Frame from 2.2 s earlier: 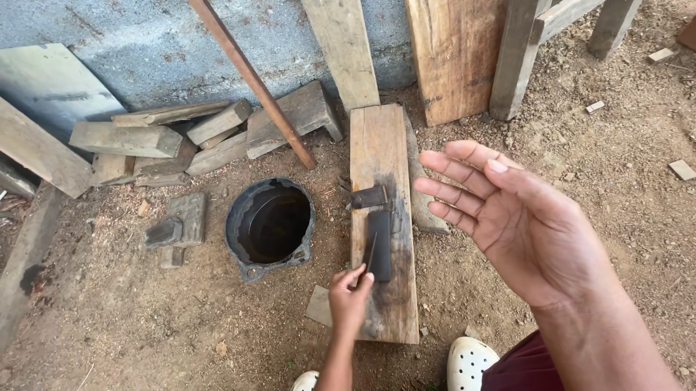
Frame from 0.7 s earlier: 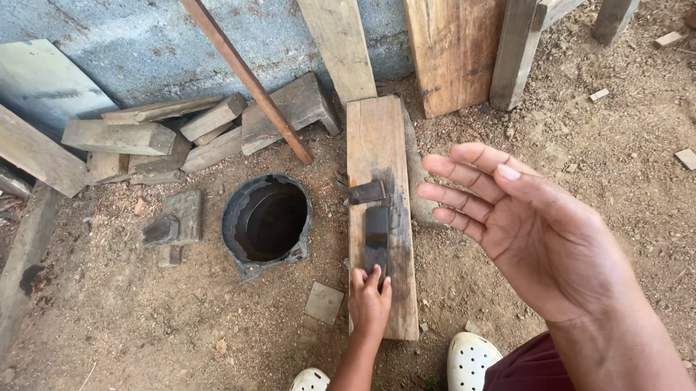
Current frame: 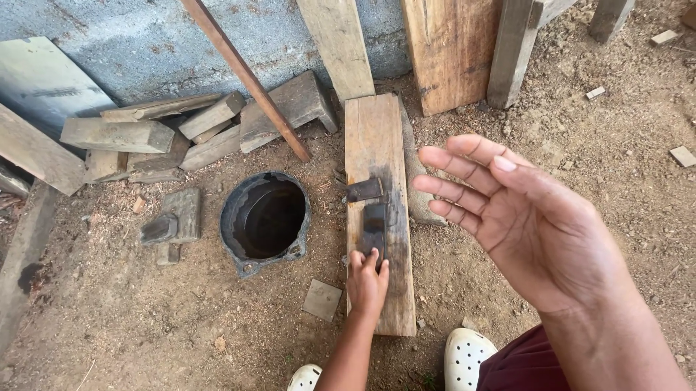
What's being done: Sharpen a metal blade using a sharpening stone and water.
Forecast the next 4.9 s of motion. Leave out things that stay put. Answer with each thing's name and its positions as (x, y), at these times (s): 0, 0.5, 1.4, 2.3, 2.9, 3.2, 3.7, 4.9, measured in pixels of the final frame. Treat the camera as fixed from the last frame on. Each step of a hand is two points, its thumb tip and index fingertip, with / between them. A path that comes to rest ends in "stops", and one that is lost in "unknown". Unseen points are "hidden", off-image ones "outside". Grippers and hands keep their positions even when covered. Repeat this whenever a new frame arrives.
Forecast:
flat dark metal plane blade: (372, 249) (373, 259) (373, 261) (369, 239) (372, 243) (374, 285) (373, 302) (378, 283)
left hand: (385, 263)/(375, 254) (387, 275)/(376, 264) (386, 279)/(374, 267) (383, 253)/(371, 243) (387, 258)/(374, 246) (387, 302)/(378, 286) (386, 322)/(373, 304) (390, 301)/(380, 285)
right hand: (497, 162)/(446, 143) (493, 162)/(445, 144) (497, 169)/(450, 149) (491, 176)/(445, 155) (487, 176)/(441, 155) (488, 176)/(447, 157) (467, 178)/(430, 163) (484, 165)/(442, 148)

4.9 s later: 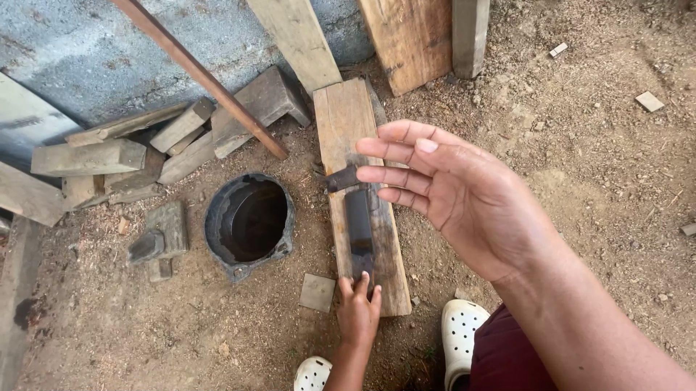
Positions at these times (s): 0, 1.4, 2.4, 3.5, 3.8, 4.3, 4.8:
flat dark metal plane blade: (362, 270) (352, 245) (356, 253) (350, 224) (357, 256) (339, 264) (339, 252)
left hand: (376, 286)/(365, 272) (367, 258)/(356, 247) (371, 268)/(358, 255) (367, 237)/(354, 226) (371, 271)/(358, 256) (324, 271)/(342, 256) (348, 269)/(344, 257)

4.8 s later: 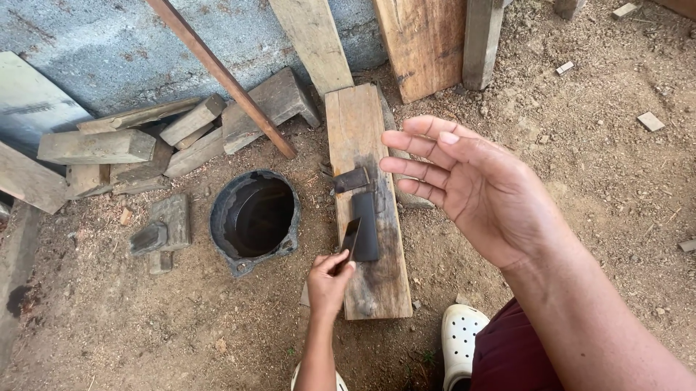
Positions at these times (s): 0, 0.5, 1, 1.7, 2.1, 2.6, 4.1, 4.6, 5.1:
flat dark metal plane blade: (346, 248) (361, 257) (353, 246) (359, 240) (355, 222) (358, 222) (360, 244) (366, 271) (362, 274)
left hand: (354, 264)/(351, 252) (374, 272)/(364, 260) (367, 263)/(358, 255) (369, 252)/(360, 244) (368, 235)/(359, 226) (371, 235)/(362, 227) (376, 260)/(366, 250) (379, 287)/(369, 274) (375, 289)/(365, 277)
right hand: (441, 134)/(405, 125) (449, 135)/(413, 123) (451, 136)/(412, 123) (454, 136)/(413, 124) (456, 138)/(414, 123) stops

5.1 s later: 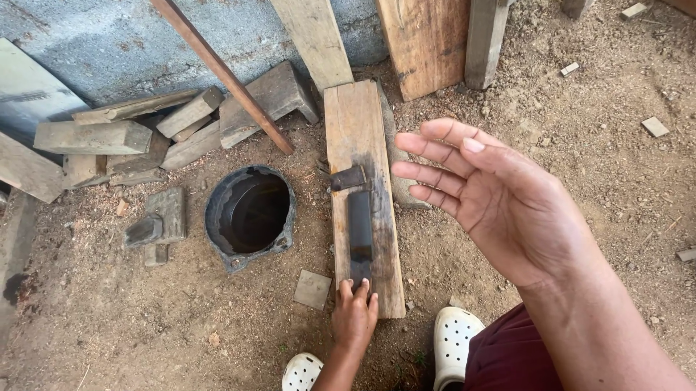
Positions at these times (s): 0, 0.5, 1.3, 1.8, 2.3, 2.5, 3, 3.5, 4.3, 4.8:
flat dark metal plane blade: (360, 276) (360, 258) (334, 237) (321, 226) (325, 222) (317, 228) (313, 228) (351, 230) (365, 259) (402, 257)
left hand: (372, 292)/(363, 280) (373, 276)/(363, 265) (311, 244)/(339, 228) (279, 245)/(321, 221) (283, 244)/(324, 222) (292, 256)/(331, 247) (293, 217)/(343, 267) (164, 242)/(193, 224) (123, 253)/(129, 228) (161, 266)/(155, 243)
right hand: (467, 144)/(425, 128) (461, 149)/(425, 136) (438, 152)/(408, 136) (360, 234)/(348, 200) (351, 227)/(341, 214) (346, 230)/(338, 216) (311, 258)/(295, 225) (345, 227)/(347, 221) (364, 277)/(370, 253) (400, 257)/(402, 249)

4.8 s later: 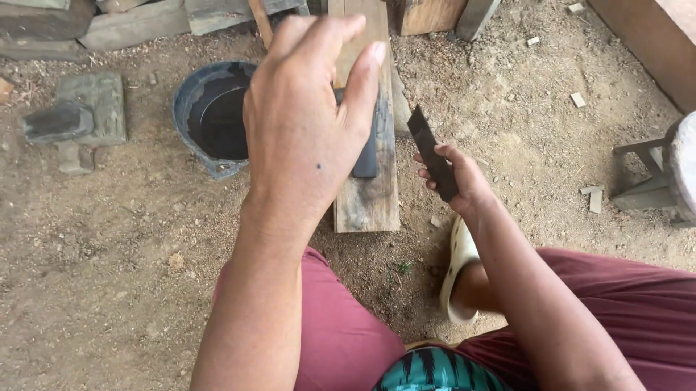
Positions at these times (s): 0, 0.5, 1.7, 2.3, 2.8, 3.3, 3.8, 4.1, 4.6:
flat dark metal plane blade: (433, 155) (362, 184) (370, 181) (365, 164) (366, 155) (371, 160) (369, 162) (371, 142) (365, 145)
left hand: (375, 54)/(356, 29) (323, 80)/(303, 52) (341, 56)/(317, 31) (338, 58)/(312, 32) (330, 56)/(305, 30) (327, 53)/(302, 25) (332, 60)/(308, 33) stops
right hand: (438, 151)/(428, 151) (368, 197)/(364, 186) (371, 212)/(368, 177) (359, 191)/(362, 159) (355, 180)/(363, 151) (362, 186)/(369, 154) (366, 183)/(366, 155) (370, 165)/(368, 138) (365, 173)/(362, 147)

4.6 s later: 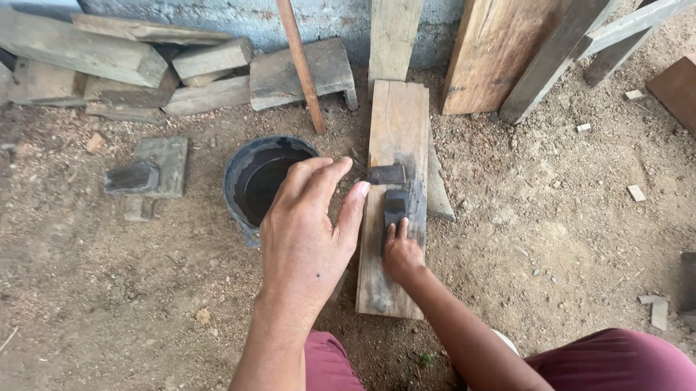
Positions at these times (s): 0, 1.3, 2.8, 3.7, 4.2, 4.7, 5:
flat dark metal plane blade: (396, 223) (401, 248) (394, 239) (393, 221) (396, 212) (394, 220) (393, 234)
right hand: (393, 251)/(393, 224) (398, 273)/(400, 252) (391, 269)/(391, 241) (387, 247)/(391, 220) (390, 240)/(395, 211) (393, 248)/(392, 222) (393, 259)/(391, 230)

